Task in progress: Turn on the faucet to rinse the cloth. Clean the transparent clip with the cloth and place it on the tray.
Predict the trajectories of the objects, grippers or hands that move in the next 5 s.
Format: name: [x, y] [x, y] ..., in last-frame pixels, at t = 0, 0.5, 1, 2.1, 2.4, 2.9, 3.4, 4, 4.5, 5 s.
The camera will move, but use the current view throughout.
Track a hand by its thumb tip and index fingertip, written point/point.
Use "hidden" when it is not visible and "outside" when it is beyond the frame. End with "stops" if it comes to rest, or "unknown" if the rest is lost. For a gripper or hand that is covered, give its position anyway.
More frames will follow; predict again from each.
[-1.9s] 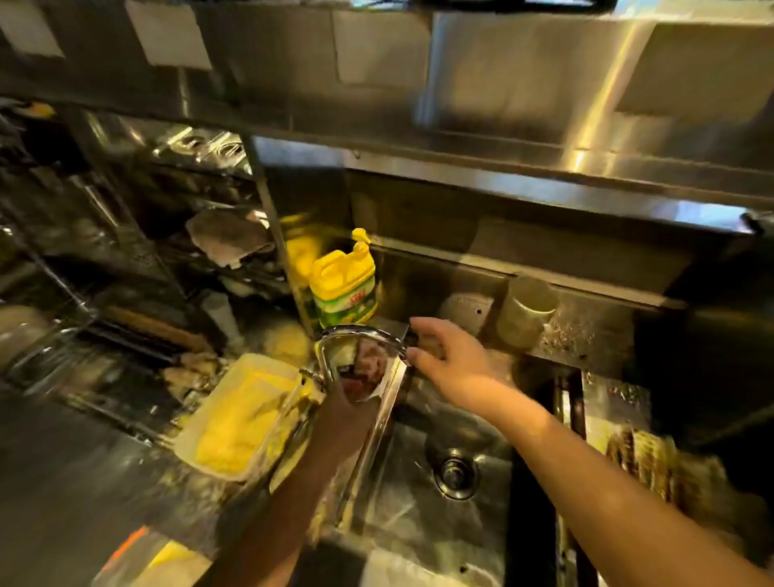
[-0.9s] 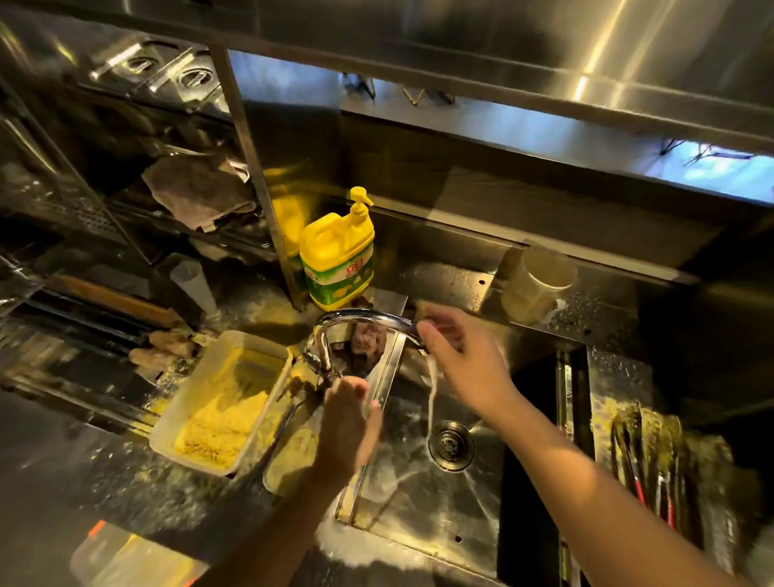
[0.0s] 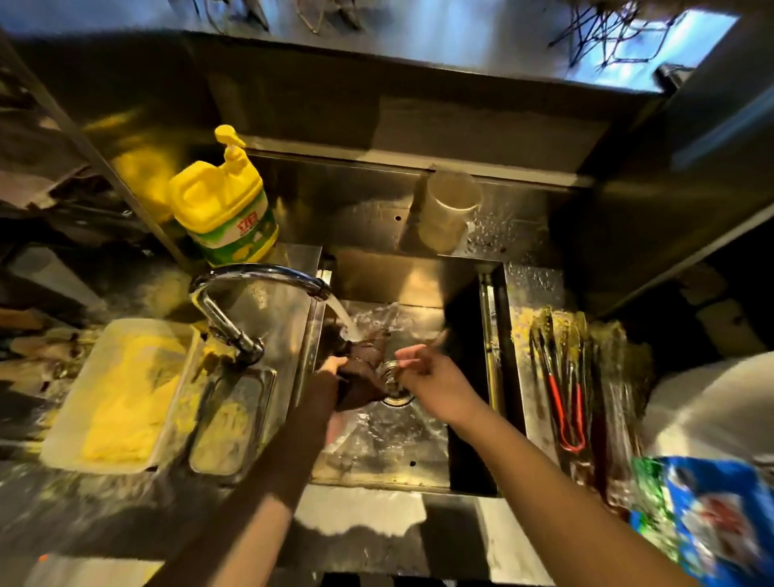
dark brown cloth: [363, 369] [431, 382] [500, 410] [481, 375] [446, 387] [380, 369] [357, 362] [368, 355] [370, 363] [368, 348]
transparent plastic tongs: [619, 418] [619, 418] [619, 418] [625, 382] [611, 405] [450, 373] [385, 371] [394, 376] [407, 392] [448, 374]
left hand: [347, 360]/[365, 364] [405, 359]/[403, 357] [472, 391]/[475, 390] [462, 359]/[471, 356] [425, 376]/[446, 374] [358, 352]/[373, 347] [346, 323]/[348, 313] [364, 310]/[379, 328] [368, 327]/[365, 335] [336, 328]/[367, 328]
right hand: [393, 372]/[392, 360] [457, 391]/[452, 383] [541, 402]/[540, 394] [626, 401]/[621, 426] [605, 438]/[620, 460] [452, 416]/[451, 415] [390, 412]/[393, 422] [397, 430]/[396, 418] [411, 449]/[413, 448] [433, 403]/[436, 396]

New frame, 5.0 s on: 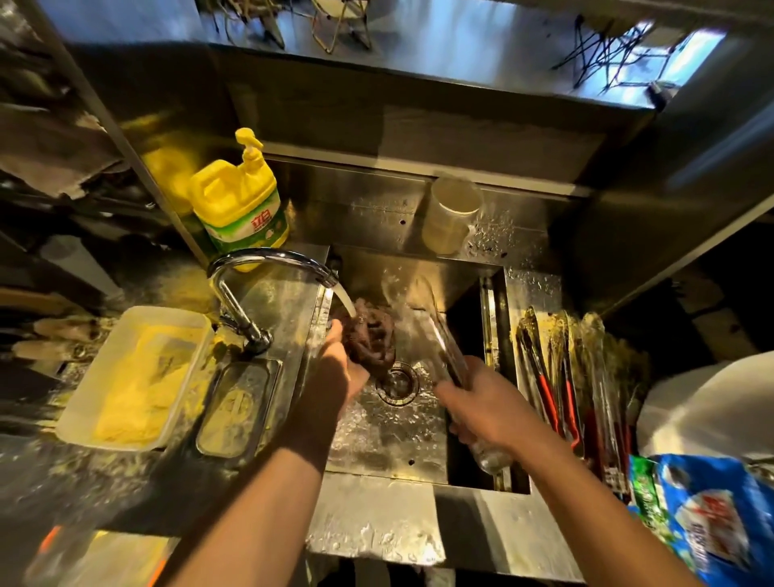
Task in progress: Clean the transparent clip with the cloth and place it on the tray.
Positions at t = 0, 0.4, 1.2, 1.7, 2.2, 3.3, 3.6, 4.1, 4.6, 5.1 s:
dark brown cloth: [370, 339] [366, 347] [367, 362] [388, 344] [389, 348] [401, 357] [399, 356] [467, 331] outside hidden
transparent plastic tongs: [445, 361] [411, 357] [399, 378] [402, 365] [393, 363] [474, 347] [485, 344] [566, 362] outside hidden
left hand: [340, 320]/[370, 322] [340, 312]/[357, 325] [366, 319]/[364, 333] [372, 319]/[378, 327] [381, 326]/[385, 336] [403, 327]/[400, 326] [396, 324]/[399, 323] [470, 300]/[475, 302] outside unknown
right hand: [429, 384]/[433, 380] [428, 419]/[415, 375] [417, 432]/[413, 416] [418, 418]/[416, 416] [415, 413]/[414, 410] [478, 385]/[507, 333] [488, 393]/[508, 352] [556, 400]/[548, 395] outside unknown

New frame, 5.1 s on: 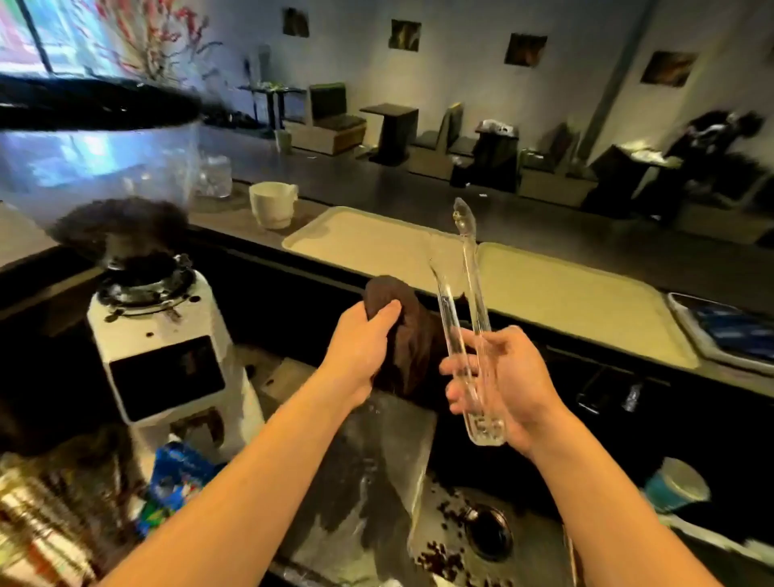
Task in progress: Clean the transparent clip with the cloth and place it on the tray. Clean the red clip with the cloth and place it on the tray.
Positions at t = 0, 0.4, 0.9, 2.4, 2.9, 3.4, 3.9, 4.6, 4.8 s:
dark brown cloth: [404, 333] [471, 311] [447, 309] outside outside outside outside outside outside
transparent plastic tongs: [469, 329] [537, 317] [519, 288] hidden hidden hidden hidden hidden hidden
transparent plastic tongs: [8, 536] [8, 536] [8, 536] [8, 536] [68, 500] [25, 473] outside outside outside
left hand: [395, 302]/[406, 306] [465, 286]/[473, 289] [440, 284]/[446, 289] outside outside outside outside outside outside
right hand: [481, 337]/[445, 335] [531, 303]/[538, 322] [504, 279]/[536, 289] [38, 535]/[46, 536] [84, 524]/[105, 521] [39, 502]/[73, 486] outside outside outside

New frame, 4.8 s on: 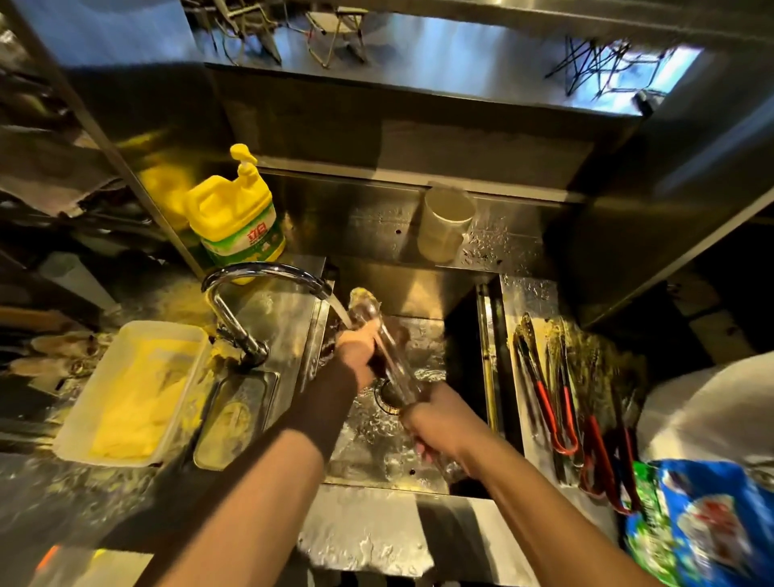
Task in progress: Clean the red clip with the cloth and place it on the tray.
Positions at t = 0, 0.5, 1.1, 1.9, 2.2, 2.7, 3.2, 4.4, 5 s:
dark brown cloth: [382, 353] [385, 347] [372, 368] [370, 347] [384, 347] [390, 347] [390, 345] [380, 372] [482, 357]
transparent plastic tongs: [397, 369] [389, 363] [409, 392] [412, 364] [398, 370] [394, 366] [394, 369] [446, 337] [570, 399]
left hand: [379, 322]/[378, 332] [382, 327]/[387, 333] [367, 327]/[360, 339] [356, 318]/[373, 325] [378, 327]/[386, 335] [377, 314]/[395, 328] [377, 325]/[385, 335] [381, 346]/[383, 356] [501, 336]/[499, 340]
right hand: [401, 427]/[400, 419] [401, 425]/[399, 412] [423, 447]/[424, 441] [427, 422]/[417, 388] [417, 426]/[409, 421] [415, 424]/[409, 420] [417, 425]/[414, 423] [463, 389]/[479, 329] [558, 411]/[530, 413]

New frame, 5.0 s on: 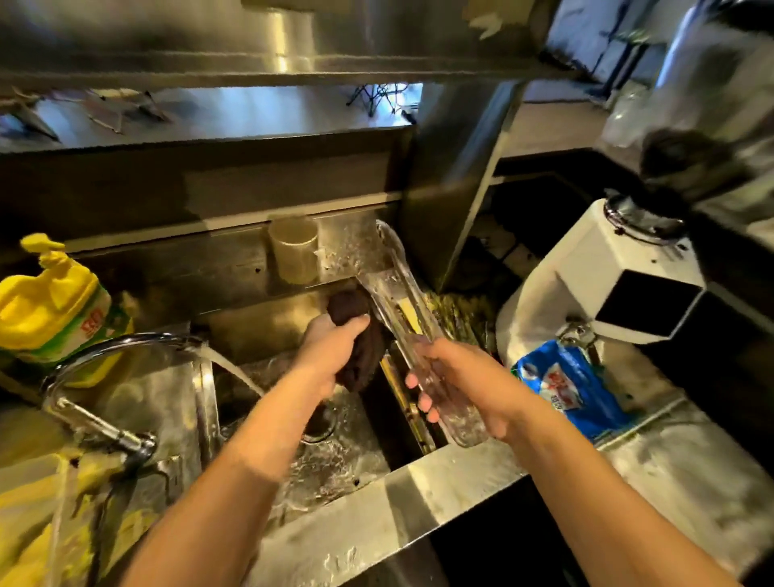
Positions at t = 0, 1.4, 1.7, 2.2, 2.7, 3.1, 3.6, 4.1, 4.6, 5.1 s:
dark brown cloth: [359, 340] outside outside outside [736, 413] [506, 386] [437, 381] [447, 368] [361, 374] [246, 398]
transparent plastic tongs: [417, 335] outside outside outside hidden hidden hidden hidden hidden hidden
red-handled metal tongs: [480, 365] [480, 365] [480, 365] [480, 365] [480, 365] [480, 365] [474, 357] [470, 352] [435, 342] [312, 382]
left hand: [367, 317]/[366, 320] outside outside outside [755, 390]/[752, 388] [510, 367]/[511, 366] [441, 363]/[443, 362] [448, 345]/[437, 346] [352, 357]/[354, 364] [216, 377]/[240, 377]
right hand: [417, 349]/[402, 361] outside outside outside outside [558, 363]/[561, 370] [490, 366]/[485, 360] [488, 353]/[495, 352] [453, 362]/[456, 343] [328, 420]/[313, 423]

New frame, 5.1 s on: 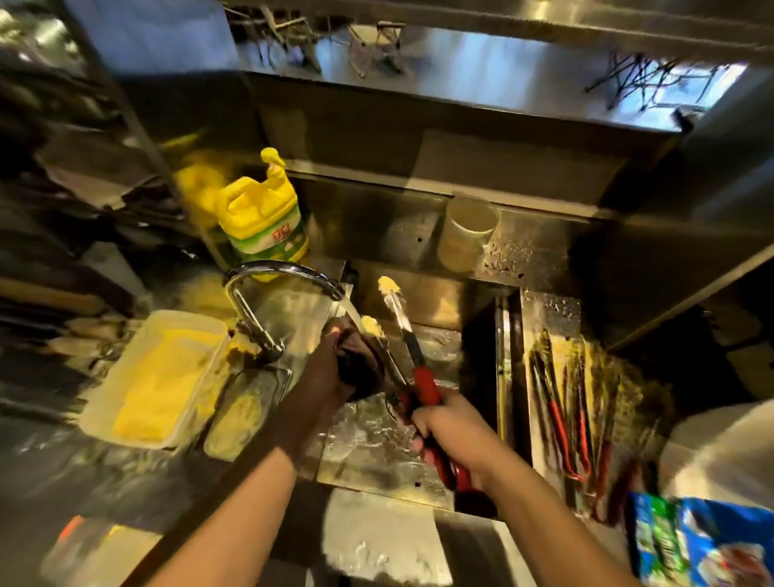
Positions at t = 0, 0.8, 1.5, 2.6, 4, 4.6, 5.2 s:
dark brown cloth: [357, 359] [380, 358] [381, 366] [382, 363] [380, 354] [356, 349] [419, 375]
red-handled metal tongs: [420, 378] [410, 375] [409, 390] [412, 384] [426, 381] [473, 384] [500, 389]
left hand: [342, 327]/[361, 337] [377, 331]/[379, 331] [387, 343]/[387, 341] [386, 351]/[385, 353] [380, 326]/[392, 334] [367, 332]/[360, 339] [438, 347]/[436, 346]
right hand: [419, 431]/[403, 424] [404, 425]/[401, 413] [410, 434]/[405, 424] [420, 436]/[414, 427] [435, 431]/[432, 417] [487, 440]/[482, 424] [497, 443]/[496, 417]

